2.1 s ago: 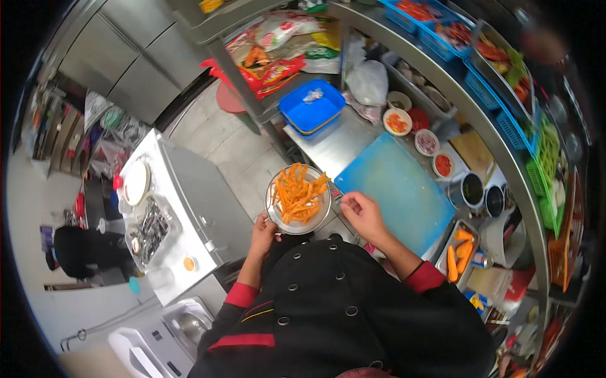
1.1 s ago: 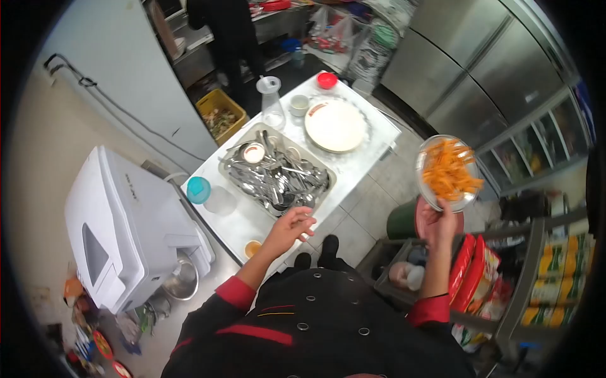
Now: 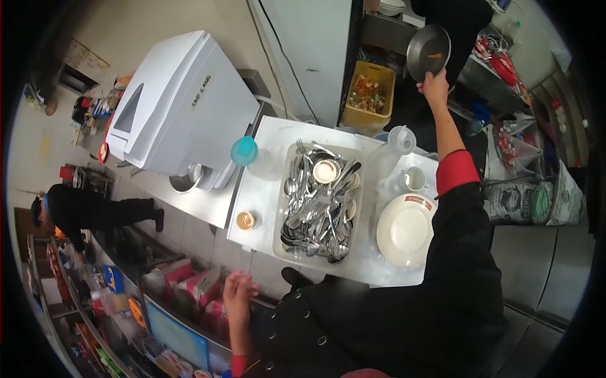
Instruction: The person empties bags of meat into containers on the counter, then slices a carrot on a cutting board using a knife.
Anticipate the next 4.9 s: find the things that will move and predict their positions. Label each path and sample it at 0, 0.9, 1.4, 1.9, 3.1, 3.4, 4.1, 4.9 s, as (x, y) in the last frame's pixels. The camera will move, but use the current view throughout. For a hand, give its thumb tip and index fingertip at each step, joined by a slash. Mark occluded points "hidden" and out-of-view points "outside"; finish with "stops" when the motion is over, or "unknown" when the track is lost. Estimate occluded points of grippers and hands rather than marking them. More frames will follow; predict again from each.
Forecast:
round steel plate: (428, 53) (420, 122) (195, 208) (154, 280) (151, 290) (149, 305) (148, 334) (150, 352)
single strip of carrot peel: (434, 57) (305, 144) (220, 215) (158, 290) hidden hidden hidden hidden
left hand: (244, 278)/(240, 270) (228, 289)/(225, 279) (168, 270)/(170, 256) (143, 288)/(145, 281) (143, 301)/(145, 297) (144, 318)/(148, 314) (151, 339)/(154, 341) (158, 343)/(163, 344)
right hand: (429, 70)/(433, 65) (423, 128)/(428, 135) (239, 217)/(243, 213) (162, 294)/(155, 286) (142, 238)/(141, 235) (147, 269)/(142, 269) (113, 263)/(113, 264) (117, 292)/(118, 294)

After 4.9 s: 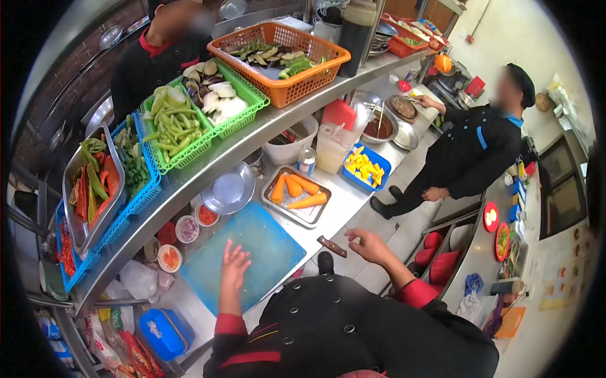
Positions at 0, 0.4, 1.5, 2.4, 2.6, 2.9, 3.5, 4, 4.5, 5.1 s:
blue plastic container: (163, 334) (163, 334) (161, 336) (194, 298) (214, 289) stops
small wrapped pink meat portion: hidden hidden (153, 331) (183, 296) (201, 288) (203, 280) (189, 299) (179, 314) hidden hidden
white plastic bag: (138, 280) (138, 280) (138, 280) (138, 280) (138, 280) (138, 280) (138, 280) (135, 273) (149, 300) (193, 313)
clear plastic bag: (162, 284) (162, 284) (162, 284) (162, 284) (162, 284) (162, 284) (162, 284) (162, 284) (162, 284) (149, 276)
bunch of wrapped pink meat portions: hidden hidden (161, 286) (161, 286) (161, 286) (161, 286) (161, 286) (161, 286) (161, 286) (148, 277)
left hand: (237, 249)/(234, 243) (226, 262)/(218, 256) (168, 337)/(159, 337) (186, 313)/(181, 313) (201, 305)/(190, 300) (213, 286)/(210, 277) (180, 302)/(172, 292) (142, 269)/(122, 271) (154, 309)/(142, 307) (159, 292)/(140, 280)
right hand: (353, 244)/(348, 233) (335, 227)/(318, 215) (318, 240)/(307, 232) (210, 298)/(213, 281) (236, 289)/(236, 271) (254, 297)/(251, 282) (271, 297)/(268, 289) (268, 297)/(265, 289) (274, 300)/(272, 292) (279, 301)/(276, 292)

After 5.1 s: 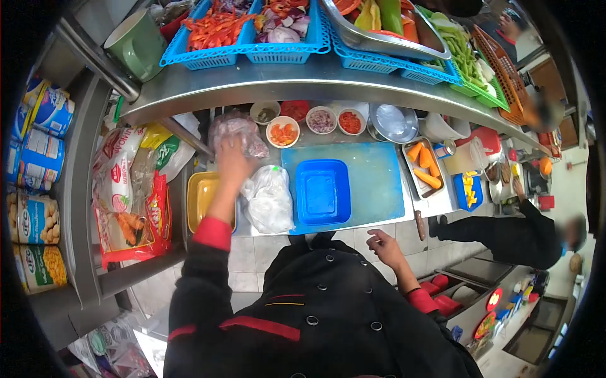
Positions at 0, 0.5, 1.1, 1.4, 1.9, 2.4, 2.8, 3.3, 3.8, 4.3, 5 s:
clear plastic bag: (238, 134) (240, 136) (232, 132) (317, 165) (370, 189) (374, 190) (369, 188) (362, 184) (370, 179) (386, 186) (377, 191)
bunch of wrapped pink meat portions: (238, 134) (241, 135) (235, 132) (323, 166) (378, 190) (385, 192) (382, 190) (377, 188) (388, 185) (406, 194) (397, 195)
left hand: (252, 156)/(240, 130) (242, 154)/(249, 119) (243, 129)/(228, 110) (327, 164)/(322, 146) (389, 192)/(366, 181) (391, 200)/(378, 189) (383, 194)/(379, 180) (376, 185)/(375, 178) (385, 181)/(386, 181) (394, 188)/(392, 195) (382, 191)/(377, 191)
right hand: (369, 240)/(370, 231) (376, 250)/(377, 243) (384, 228)/(385, 219) (396, 203)/(392, 188) (400, 199)/(398, 185) (402, 203)/(410, 177) (393, 201)/(403, 174) (387, 196)/(398, 171) (396, 194)/(399, 181) (419, 173)/(416, 173) (408, 182)/(408, 181)

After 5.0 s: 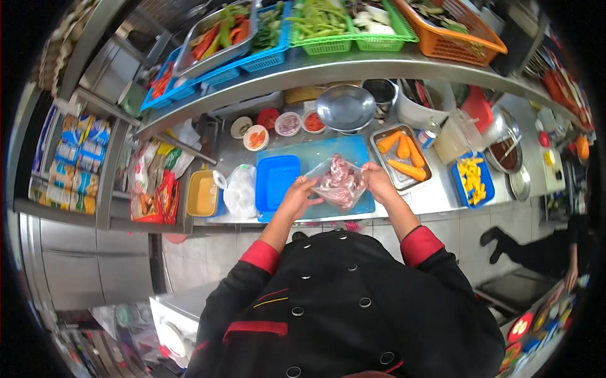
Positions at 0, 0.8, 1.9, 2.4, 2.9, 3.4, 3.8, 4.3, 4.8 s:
clear plastic bag: (338, 183) (278, 183) (263, 184) (291, 144) (338, 187) (340, 174) (344, 184) (335, 182) (346, 174)
bunch of wrapped pink meat portions: (339, 182) (274, 183) (254, 186) (268, 179) (277, 179) (282, 178) (275, 183) stops
left hand: (313, 178)/(311, 178) (262, 195)/(255, 186) (261, 204)/(247, 177) (275, 200)/(260, 170) (285, 199)/(276, 189) (288, 190)/(279, 174) (332, 196)/(330, 171) (309, 181)/(302, 167) (207, 201)/(200, 195)
right hand: (361, 170)/(360, 169) (283, 176)/(285, 160) (240, 165)/(241, 162) (315, 130)/(321, 130) (368, 171)/(370, 168) (356, 162)/(357, 153) (339, 187)/(337, 176) (343, 189)/(343, 184) (353, 188)/(355, 179)

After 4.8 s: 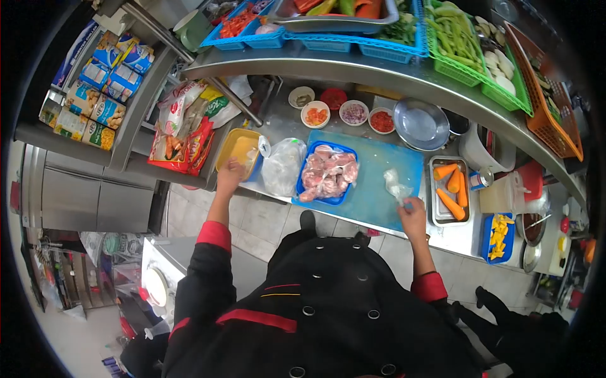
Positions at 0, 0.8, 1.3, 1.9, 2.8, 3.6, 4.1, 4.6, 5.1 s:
blue plastic container: (329, 173) (329, 173) (326, 174) (351, 177) stops
white plastic bag: (283, 166) (283, 166) (283, 166) (287, 156) (268, 153) (241, 158) (248, 156) (251, 155) (236, 151)
bunch of wrapped pink meat portions: (329, 173) (329, 173) (327, 173) (353, 175) stops
pair of small pale wrapped portions: (251, 156) (257, 136) (325, 133) stops
bunch of pale wrapped meat portions: hidden hidden hidden hidden hidden (170, 132) (179, 137) (181, 140) (166, 137)
left hand: (244, 166)/(237, 156) (254, 138)/(255, 125) (310, 136)/(316, 122) (302, 173)/(273, 152) (250, 152)/(260, 147) (227, 153)/(224, 156) (228, 156)/(227, 149) (229, 163)/(234, 156) (223, 178)/(224, 162)
right hand: (401, 206)/(406, 197) (363, 224)/(367, 220) (343, 192)/(359, 183) (373, 187)/(384, 165) (313, 157)/(306, 150) (243, 153)/(259, 137) (260, 148)/(263, 145) (256, 139)/(254, 142) (240, 133)/(240, 138)

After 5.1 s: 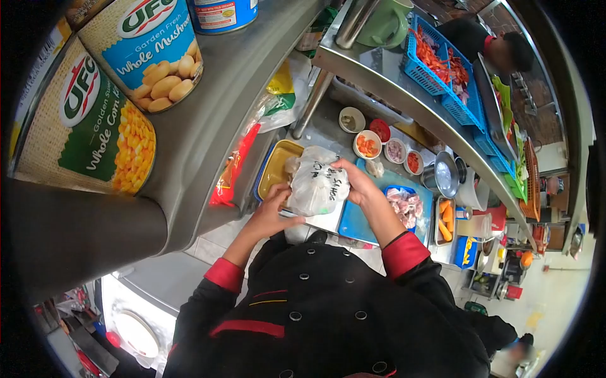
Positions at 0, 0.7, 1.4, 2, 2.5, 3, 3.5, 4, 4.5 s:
white plastic bag: (317, 181) (294, 177) (300, 183) (310, 180) (298, 170) (298, 165) (293, 147) (301, 186) (296, 174)
bunch of pale wrapped meat portions: (294, 168) (281, 164) (313, 158) (350, 152) stops
left hand: (298, 216)/(293, 193) (291, 207)/(270, 177) (287, 177)/(284, 162) (297, 175)/(298, 162) (291, 187)/(287, 167) (287, 160)/(284, 153) (272, 144)/(271, 132) (289, 202)/(283, 184) (282, 182)/(270, 171)
right hand: (333, 162)/(322, 165) (297, 174)/(310, 157) (291, 159)/(286, 153) (309, 183)/(311, 172) (304, 178)/(303, 173) (308, 192)/(315, 172) (311, 189)/(320, 167) (315, 173)/(315, 161) (336, 156)/(337, 148)

